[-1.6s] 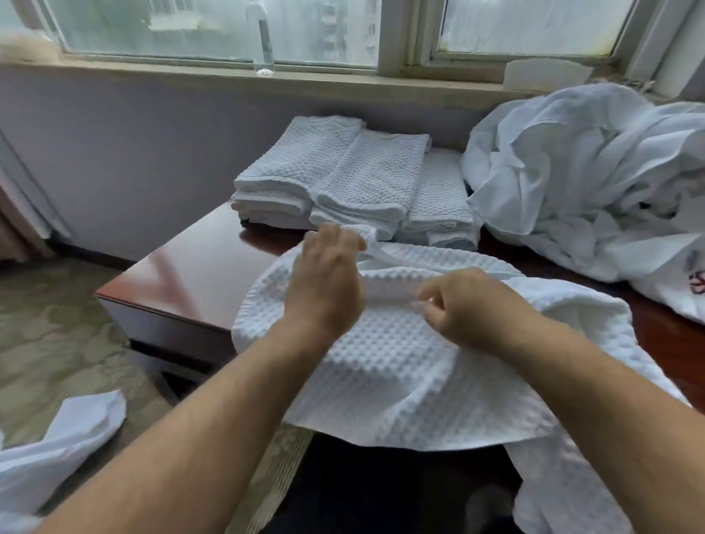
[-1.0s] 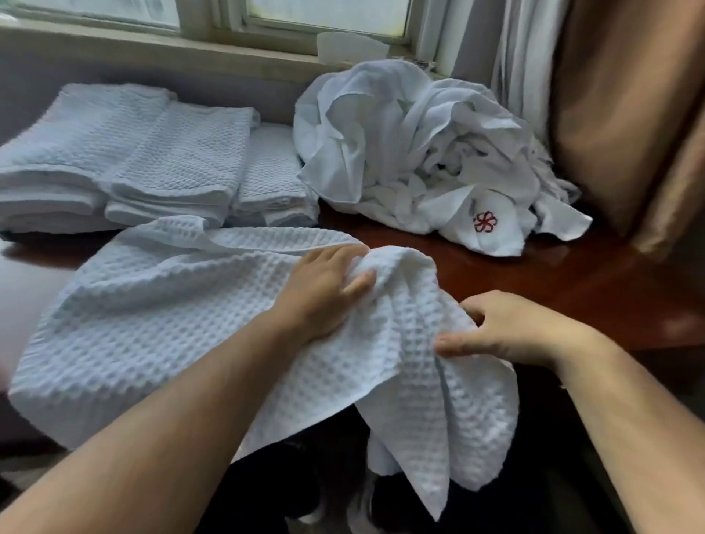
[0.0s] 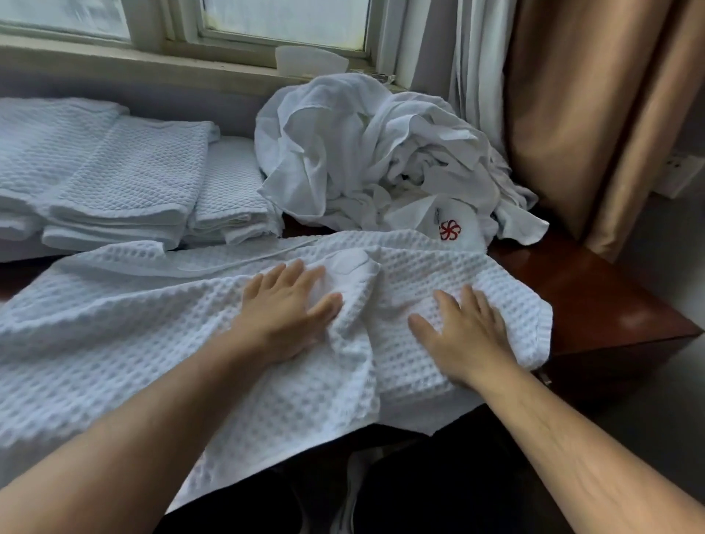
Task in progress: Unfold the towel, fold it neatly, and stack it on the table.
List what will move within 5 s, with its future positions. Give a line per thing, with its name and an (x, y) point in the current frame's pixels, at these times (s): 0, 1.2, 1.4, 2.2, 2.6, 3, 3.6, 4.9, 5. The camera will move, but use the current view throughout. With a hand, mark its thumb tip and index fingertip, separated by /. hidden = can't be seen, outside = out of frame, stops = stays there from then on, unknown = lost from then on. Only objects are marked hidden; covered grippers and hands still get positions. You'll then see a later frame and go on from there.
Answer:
white waffle-textured towel: (292, 352) (319, 355) (332, 349) (356, 324) (342, 344) (345, 347) (357, 347) (364, 363) (360, 363)
left hand: (338, 295)/(324, 264) (305, 285)/(288, 305) (330, 307)/(329, 272) (366, 237)/(360, 223) (395, 306)/(416, 289) (395, 320)/(396, 273) (375, 286)/(384, 276) (445, 335)/(425, 319) (440, 331)/(423, 315)
right hand: (412, 314)/(433, 289) (419, 252)/(431, 258) (422, 293)/(445, 279) (447, 237)/(451, 269) (421, 234)/(456, 272) (452, 262)/(460, 276) (473, 269)/(468, 280) (509, 283)/(525, 270) (522, 289)/(547, 267)

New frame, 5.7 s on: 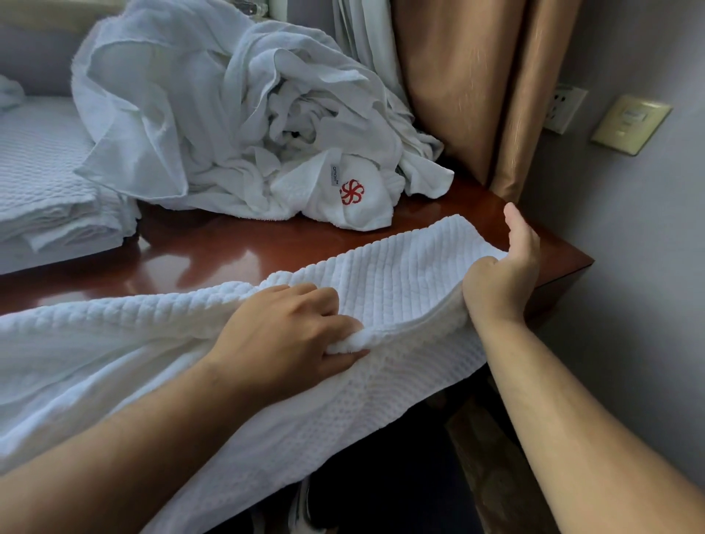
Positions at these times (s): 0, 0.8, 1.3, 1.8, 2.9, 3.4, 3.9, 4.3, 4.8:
white waffle-textured towel: (248, 380) (219, 371) (172, 417) (192, 368) (170, 394) (167, 395) (148, 405) (123, 417) (118, 421)
left hand: (368, 342)/(353, 334) (316, 342)/(321, 309) (131, 354)/(104, 317) (136, 282)/(120, 265) outside outside outside outside outside
right hand: (496, 269)/(512, 211) (363, 268)/(379, 239) (165, 349)/(188, 337) (201, 286)/(201, 244) outside/(27, 336) (5, 343)/(42, 345) outside/(49, 351) outside/(26, 355) outside/(37, 357)

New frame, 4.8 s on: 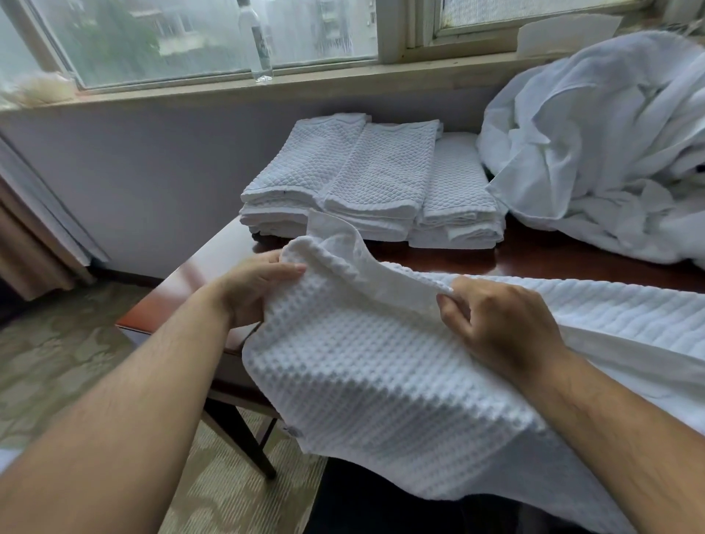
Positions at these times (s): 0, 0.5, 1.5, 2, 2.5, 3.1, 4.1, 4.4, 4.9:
white waffle-textured towel: (490, 380) (485, 381) (484, 394) (484, 379) (497, 364) (521, 365) (542, 365) (558, 369) (542, 367)
left hand: (307, 274)/(320, 261) (274, 277)/(274, 272) (262, 299)/(250, 307) (379, 330)/(368, 289) (375, 292)/(374, 264) (578, 330)/(550, 331) outside outside outside
right hand: (442, 297)/(467, 311) (443, 291)/(467, 309) (424, 322)/(443, 357) (466, 337)/(505, 290) (457, 293)/(473, 274) (641, 376)/(640, 308) outside outside outside

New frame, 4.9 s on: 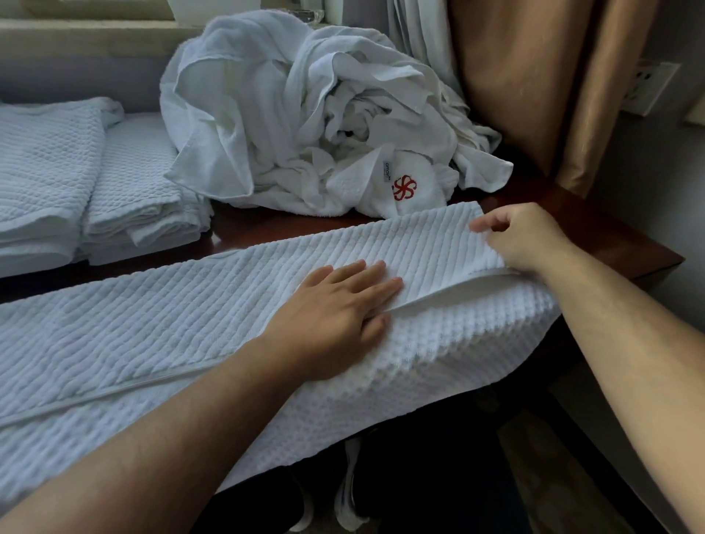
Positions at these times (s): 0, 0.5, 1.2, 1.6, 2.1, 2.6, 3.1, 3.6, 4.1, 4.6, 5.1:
white waffle-textured towel: (270, 341) (262, 343) (260, 340) (279, 344) (289, 335) (287, 328) (299, 320) (317, 305) (231, 324) (160, 359) (124, 378)
left hand: (389, 307)/(403, 268) (357, 265)/(367, 243) (361, 283)/(354, 251) (405, 326)/(417, 291) (420, 306)/(415, 303) (455, 330)/(420, 342) (400, 235)/(385, 242) (389, 234)/(371, 229) (167, 266)/(155, 283) outside outside
right hand: (487, 232)/(470, 225) (419, 242)/(438, 221) (502, 289)/(493, 277) (536, 314)/(536, 326) (552, 337)/(574, 335) (518, 269)/(523, 258) (479, 198)/(485, 225) (460, 210)/(481, 203) (194, 274)/(222, 270) outside/(5, 488) outside/(31, 516)

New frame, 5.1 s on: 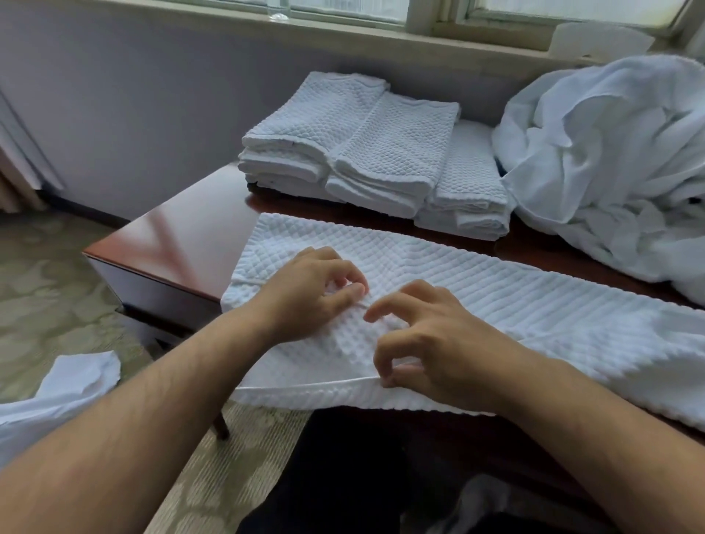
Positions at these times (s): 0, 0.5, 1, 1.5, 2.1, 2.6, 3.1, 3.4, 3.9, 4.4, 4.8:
white waffle-textured towel: (463, 325) (455, 299) (433, 293) (432, 291) (460, 299) (486, 313) (486, 318) (492, 320) (518, 324) (537, 331) (530, 334)
left hand: (362, 285)/(367, 291) (283, 230)/(296, 267) (271, 233)/(274, 205) (266, 215)/(259, 219) (419, 266)/(416, 240) (458, 303)/(448, 260) (587, 279)/(563, 279) (598, 277)/(582, 275) outside outside (691, 351)/(677, 303)
right hand: (374, 381)/(382, 376) (407, 238)/(419, 245) (404, 210)/(414, 212) (378, 220)/(386, 228) (468, 242)/(484, 264) (514, 256)/(521, 273) (657, 290)/(692, 321) (686, 294)/outside outside outside outside

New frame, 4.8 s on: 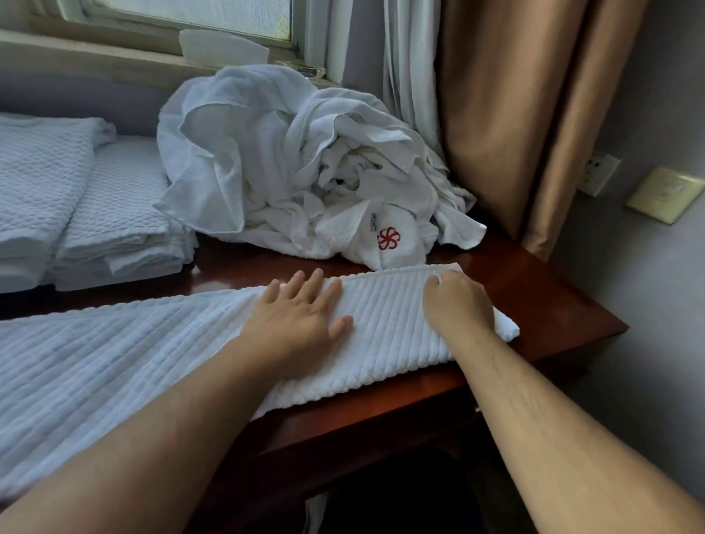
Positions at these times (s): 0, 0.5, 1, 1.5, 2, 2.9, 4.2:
white waffle-textured towel: (248, 352) (239, 353) (243, 353) (78, 379) (32, 377) outside outside
left hand: (349, 313)/(339, 274) (347, 312)/(337, 273) (335, 293)/(336, 272) (93, 246)/(125, 258) outside outside outside
right hand: (436, 275)/(438, 283) (493, 307)/(506, 311) (452, 285)/(460, 278) (106, 303)/(84, 304) outside outside (76, 343)/(84, 370)

